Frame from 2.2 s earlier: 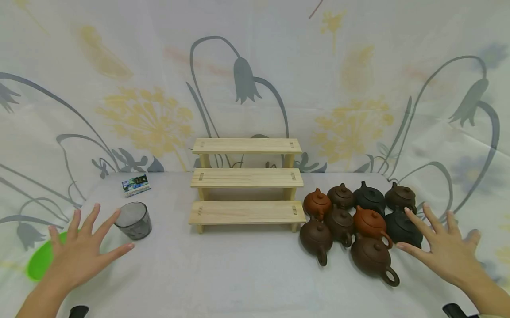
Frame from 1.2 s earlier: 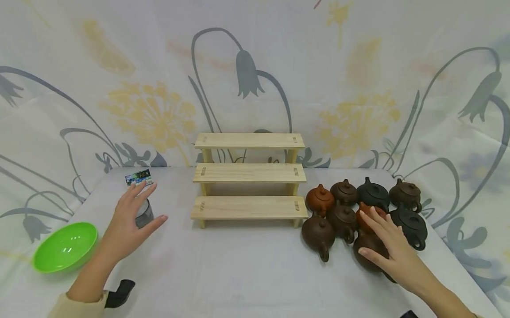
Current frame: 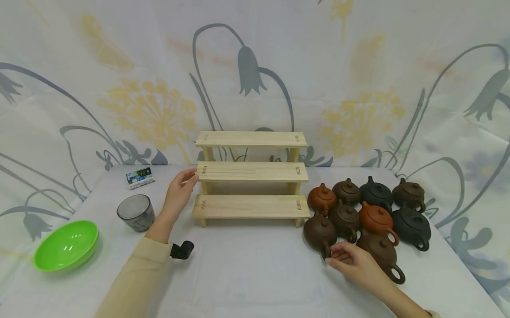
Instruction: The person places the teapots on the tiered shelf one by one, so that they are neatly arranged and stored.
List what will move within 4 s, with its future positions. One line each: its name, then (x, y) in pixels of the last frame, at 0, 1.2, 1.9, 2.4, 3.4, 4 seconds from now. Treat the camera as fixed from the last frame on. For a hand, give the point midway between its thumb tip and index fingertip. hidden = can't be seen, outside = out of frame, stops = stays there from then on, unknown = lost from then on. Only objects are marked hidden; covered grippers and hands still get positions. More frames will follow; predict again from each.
round dark brown clay teapot: (320, 232) (322, 224) (298, 195) (275, 171) (227, 136) (218, 130)
right hand: (329, 254) (329, 249) (308, 219) (282, 193) (232, 153) (220, 143)

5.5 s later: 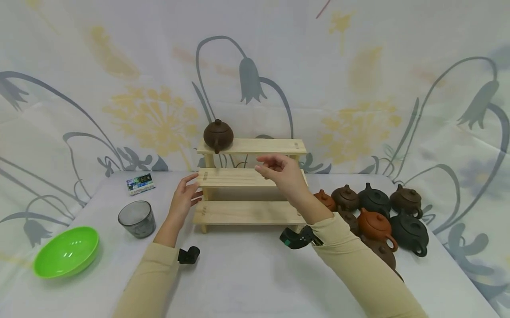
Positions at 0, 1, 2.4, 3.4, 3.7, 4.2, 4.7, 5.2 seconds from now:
wide brown clay teapot: (378, 254) (378, 254) (378, 254) (375, 257) (375, 257) (372, 247) (370, 236) (342, 207)
right hand: (259, 164) (310, 203) (378, 242) (396, 279) (394, 278) unknown

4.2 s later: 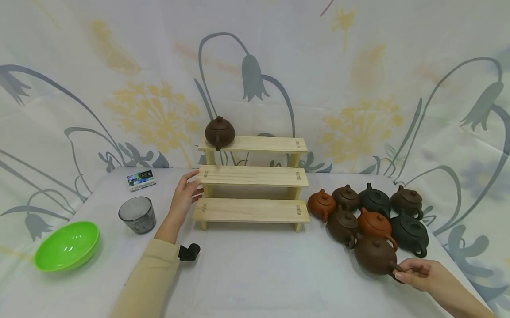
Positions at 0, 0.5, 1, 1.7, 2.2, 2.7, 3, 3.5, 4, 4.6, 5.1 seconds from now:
wide brown clay teapot: (372, 247) (370, 236) (343, 206) (303, 173) (275, 147) (255, 135) (251, 134) stops

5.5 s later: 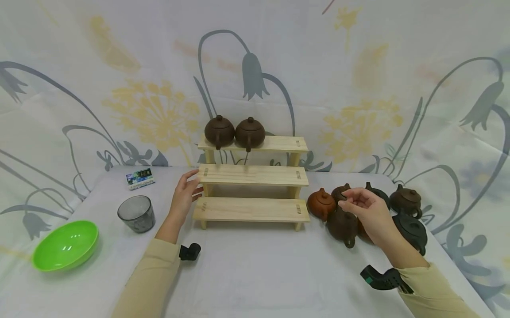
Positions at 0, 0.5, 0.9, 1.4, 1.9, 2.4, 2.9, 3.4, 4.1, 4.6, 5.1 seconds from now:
dark brown clay teapot with raised lid: (343, 224) (343, 224) (343, 224) (344, 224) (345, 224) (352, 210) (337, 188) (318, 164) (293, 137) (283, 134) (283, 134)
right hand: (340, 199) (353, 220) (353, 237) (348, 242) (349, 240) (356, 230) (345, 206) (324, 180) (299, 149) (286, 145) (291, 150)

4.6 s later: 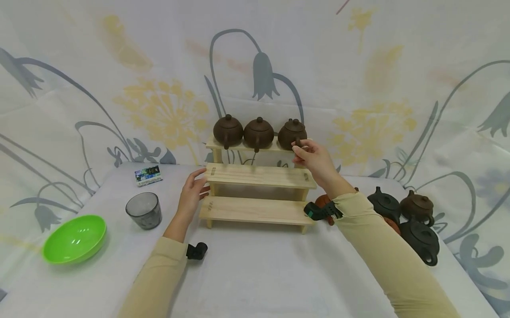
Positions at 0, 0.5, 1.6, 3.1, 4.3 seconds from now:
small red-orange clay teapot: (325, 205) (325, 205) (325, 205) (329, 206) (326, 188)
right hand: (295, 146) (300, 151) (329, 196) (332, 221) (332, 205)

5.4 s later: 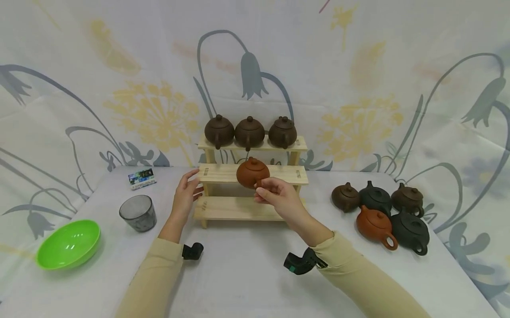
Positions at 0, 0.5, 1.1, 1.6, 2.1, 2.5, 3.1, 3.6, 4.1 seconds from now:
small red-orange clay teapot: (253, 173) (229, 171) (220, 167) stops
right hand: (259, 188) (234, 186) (221, 183) (232, 186) (265, 192) (285, 196) (310, 203) (336, 209) (347, 210)

